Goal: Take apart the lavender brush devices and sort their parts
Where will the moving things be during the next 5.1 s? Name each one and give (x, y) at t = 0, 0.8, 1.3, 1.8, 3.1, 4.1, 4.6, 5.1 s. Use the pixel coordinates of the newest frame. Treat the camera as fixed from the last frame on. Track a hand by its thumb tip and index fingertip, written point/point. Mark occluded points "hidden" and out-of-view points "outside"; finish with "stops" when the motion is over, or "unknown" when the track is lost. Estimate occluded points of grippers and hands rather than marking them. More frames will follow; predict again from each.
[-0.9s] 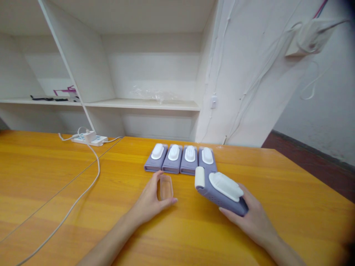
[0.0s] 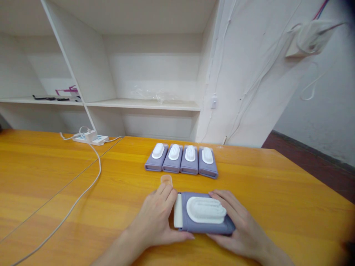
lavender brush body with two slots: (201, 215) (201, 214) (203, 204) (204, 202) (196, 214) (199, 216) (197, 209) (197, 208)
small white roller: (178, 211) (176, 208) (172, 192) (163, 183) (167, 180) stops
white oval brush head: (206, 210) (208, 208) (210, 201) (211, 199) (200, 205) (203, 208) (199, 201) (199, 200)
lavender end cap: (227, 223) (227, 224) (229, 217) (229, 216) (221, 219) (225, 218) (221, 207) (221, 206)
left hand: (191, 241)/(180, 199) (193, 245)/(174, 202) (172, 186)/(168, 181) (166, 178)/(164, 175) (196, 230)/(188, 190) (201, 237)/(191, 197) (194, 230)/(184, 182) (197, 233)/(186, 186)
right hand: (213, 228)/(210, 195) (212, 230)/(212, 196) (212, 218)/(214, 190) (214, 216)/(217, 189) (208, 228)/(208, 189) (211, 233)/(210, 189) (207, 219)/(209, 196) (208, 215)/(207, 195)

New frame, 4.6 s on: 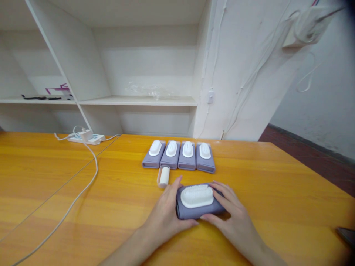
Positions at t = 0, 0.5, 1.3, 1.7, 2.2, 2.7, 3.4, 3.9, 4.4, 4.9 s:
lavender brush body with two slots: (195, 204) (195, 203) (198, 210) (197, 206) (199, 206) (195, 197) (193, 195) (194, 198) (198, 207) (195, 215)
white oval brush head: (197, 196) (197, 195) (202, 197) (200, 194) (200, 192) (235, 178) (234, 182) (253, 168) (255, 166) (255, 166)
lavender end cap: (219, 201) (219, 200) hidden hidden hidden (210, 184) (209, 183) (208, 184) (211, 189) (210, 189)
left hand: (193, 224)/(182, 178) (196, 227)/(184, 182) (202, 230)/(185, 186) (199, 222)/(185, 185) (202, 223)/(187, 185) (193, 215)/(182, 184) (188, 210)/(181, 183) (192, 216)/(183, 186) (196, 230)/(196, 198) (196, 228)/(198, 196)
right hand: (205, 213)/(207, 191) (206, 209)/(205, 189) (195, 203)/(211, 175) (195, 201)/(208, 175) (195, 198)/(207, 174) (227, 179)/(238, 167) (235, 186)/(230, 172) (254, 170)/(253, 162) (201, 163)/(196, 160) (164, 186)/(165, 187)

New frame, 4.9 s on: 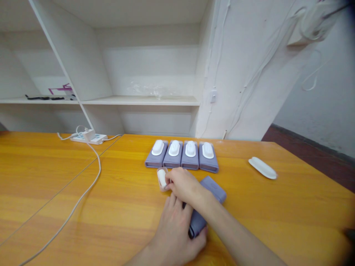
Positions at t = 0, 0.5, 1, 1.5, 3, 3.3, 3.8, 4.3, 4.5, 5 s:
lavender brush body with two slots: (200, 215) (194, 196) (192, 195) (194, 192) (188, 182) (187, 184) (189, 186) (189, 186) (187, 184) (191, 185)
clear plastic cap: (163, 180) (228, 155) (243, 166) (254, 163) (257, 166) stops
small white roller: (163, 178) (229, 155) (243, 166) (255, 163) (259, 166) stops
lavender end cap: (215, 189) (205, 179) (202, 177) (214, 184) (197, 210) (198, 214) (204, 214) (209, 214) (207, 209) (208, 215)
left hand: (201, 228)/(203, 196) (195, 214)/(192, 188) (193, 210)/(189, 186) (191, 211)/(183, 176) (196, 203)/(188, 180) (191, 193)/(187, 181) (195, 199)/(188, 183) (196, 199)/(190, 184) (194, 197)/(188, 184) (196, 199)/(191, 184)
right hand: (168, 185)/(169, 186) (233, 164)/(233, 166) (245, 167)/(252, 170) (253, 164)/(261, 165) (203, 210)/(193, 195) (197, 213)/(191, 198) (201, 216)/(193, 197) (204, 211)/(199, 196) (203, 207)/(199, 196) (205, 214)/(198, 198)

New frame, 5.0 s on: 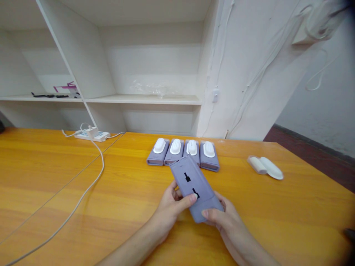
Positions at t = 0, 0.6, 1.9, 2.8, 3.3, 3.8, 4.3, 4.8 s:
lavender brush body with two slots: (191, 183) (189, 183) (174, 172) (166, 169) (183, 180) (180, 170) (178, 175) (189, 185)
lavender end cap: (207, 211) (206, 209) (202, 206) (248, 182) (239, 181) (236, 184) stops
thin metal coil spring: hidden hidden (193, 194) (229, 165) (241, 156) (233, 159) (228, 160) (224, 164)
left hand: (196, 196)/(191, 181) (195, 191)/(190, 181) (177, 177)/(177, 173) (173, 176)/(165, 166) (188, 194)/(181, 177) (178, 183)/(165, 171) (178, 186)/(165, 159) (186, 192)/(184, 192)
right hand: (204, 209)/(198, 195) (203, 206)/(197, 194) (202, 208)/(200, 197) (252, 178)/(247, 168) (243, 185)/(242, 171) (241, 186)/(239, 173) (241, 182)/(238, 173) (241, 181)/(240, 172)

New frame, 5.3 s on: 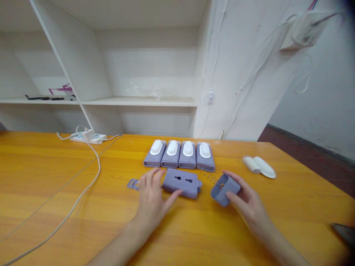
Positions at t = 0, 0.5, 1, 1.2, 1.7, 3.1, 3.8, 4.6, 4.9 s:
lavender end cap: (225, 190) (210, 205) (239, 182) (240, 182) (243, 182) (236, 176) (234, 167) (241, 163) (241, 163)
flat slotted lavender plate: (134, 184) (134, 184) (134, 184) (134, 184) (149, 192) (153, 188) (155, 187) (177, 197) (204, 203)
thin metal coil spring: (208, 177) (196, 201) (154, 171) (149, 183) (146, 194) (156, 185) (158, 181) (171, 197) (184, 197)
left hand: (177, 189)/(167, 174) (187, 204)/(189, 197) (148, 176)/(150, 175) (139, 185)/(146, 181) (144, 196)/(146, 191) (151, 192)/(153, 186) (153, 190)/(153, 184) (180, 192)/(174, 189) (189, 207)/(188, 203)
right hand: (226, 191)/(224, 174) (215, 212)/(204, 187) (239, 180)/(240, 169) (237, 181)/(238, 169) (244, 179)/(246, 169) (242, 177)/(240, 175) (242, 178)/(238, 172) (208, 201)/(202, 189) (207, 192)/(204, 200)

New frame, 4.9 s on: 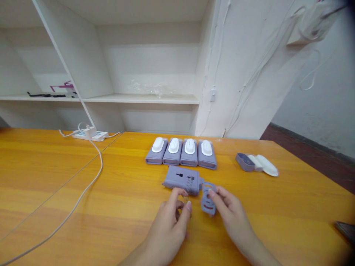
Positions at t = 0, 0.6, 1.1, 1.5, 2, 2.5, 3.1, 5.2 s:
lavender brush body with two slots: (183, 180) (183, 180) (183, 180) (183, 180) (183, 180) (183, 180) (183, 180) (276, 162)
flat slotted lavender plate: (209, 199) (238, 168) (232, 160) stops
thin metal coil spring: (186, 194) (193, 199) (194, 200) (203, 194) (243, 158) (222, 158) (225, 156) (225, 158)
left hand: (191, 203)/(190, 199) (188, 209)/(191, 200) (188, 213)/(191, 200) (193, 218)/(199, 195) (202, 237)/(211, 208) (202, 237)/(211, 211) (196, 227)/(205, 204) (185, 206)/(188, 193)
right hand: (210, 189)/(206, 197) (231, 179)/(231, 175) (235, 174)/(235, 170) (200, 209)/(195, 198) (236, 160)/(238, 157) (224, 162)/(224, 157) (222, 161)/(223, 156) (277, 163)/(290, 155)

